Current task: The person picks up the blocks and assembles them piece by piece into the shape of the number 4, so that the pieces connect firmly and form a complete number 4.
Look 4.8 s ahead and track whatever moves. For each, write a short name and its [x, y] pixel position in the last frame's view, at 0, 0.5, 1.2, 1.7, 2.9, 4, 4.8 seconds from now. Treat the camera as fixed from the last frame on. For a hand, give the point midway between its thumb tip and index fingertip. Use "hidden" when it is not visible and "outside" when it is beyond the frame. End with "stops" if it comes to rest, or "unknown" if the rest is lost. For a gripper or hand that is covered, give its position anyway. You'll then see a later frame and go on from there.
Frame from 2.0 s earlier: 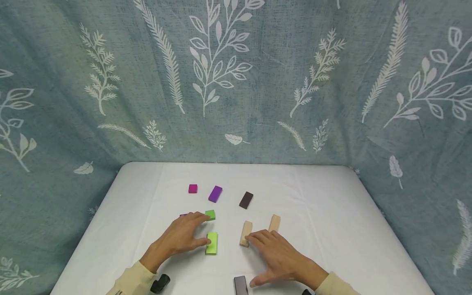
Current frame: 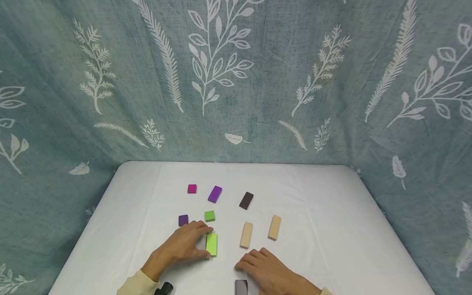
lime green rectangular block: [212, 244] [213, 242] [225, 239] [227, 239] [231, 232] stops
gray rectangular block: [241, 288] [240, 285] [236, 278] [233, 268] [231, 257] stops
left hand: [218, 239] [219, 239] [230, 236] [235, 232] [240, 228] [239, 227] [224, 212]
right hand: [244, 279] [244, 282] [240, 271] [237, 263] [236, 252] stops

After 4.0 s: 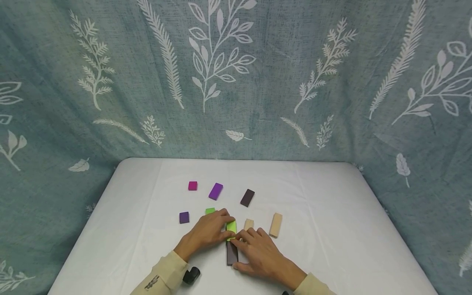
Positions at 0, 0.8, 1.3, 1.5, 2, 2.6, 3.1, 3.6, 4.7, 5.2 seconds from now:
small green square block: [209, 211] [209, 211] [211, 213] [211, 212] [211, 212] [211, 212] [211, 213] [215, 210] [231, 213] [230, 214]
left hand: [240, 225] [225, 209] [220, 210] [219, 209] [219, 209] [218, 210] [218, 210] [223, 208] [239, 211] [238, 211]

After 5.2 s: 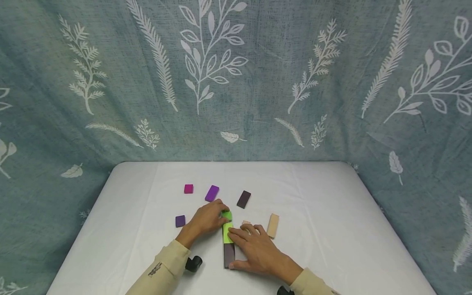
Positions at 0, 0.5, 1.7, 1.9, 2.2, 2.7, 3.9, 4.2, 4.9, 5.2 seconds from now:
left hand: [234, 213] [234, 213] [234, 214] [234, 214] [233, 213] [230, 211] [222, 211] [221, 207] [218, 194] [217, 191]

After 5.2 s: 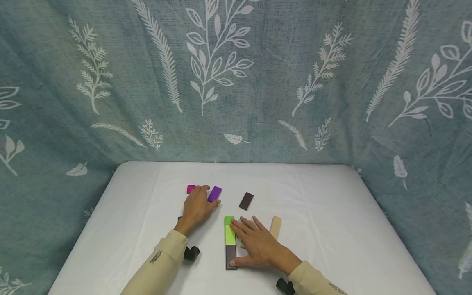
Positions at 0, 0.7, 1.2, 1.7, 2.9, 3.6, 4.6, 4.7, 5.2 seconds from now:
purple rectangular block: [215, 194] [216, 193] [216, 194] [216, 199] [216, 216] [216, 220] stops
left hand: [220, 192] [222, 192] [220, 193] [221, 197] [223, 213] [223, 218] stops

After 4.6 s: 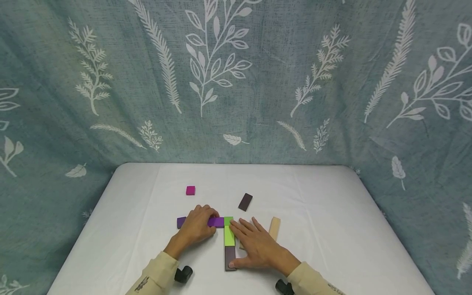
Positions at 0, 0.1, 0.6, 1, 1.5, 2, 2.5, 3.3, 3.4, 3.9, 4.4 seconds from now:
left hand: [223, 220] [223, 220] [223, 218] [221, 215] [210, 212] [195, 213] [188, 215] [188, 219] [187, 219] [190, 219] [196, 219]

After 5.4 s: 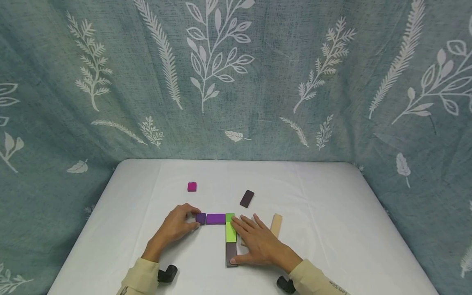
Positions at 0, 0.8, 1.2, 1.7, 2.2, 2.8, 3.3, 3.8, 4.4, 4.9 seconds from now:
left hand: [206, 217] [208, 217] [208, 218] [208, 209] [222, 199] [240, 195] [248, 195] [254, 195] stops

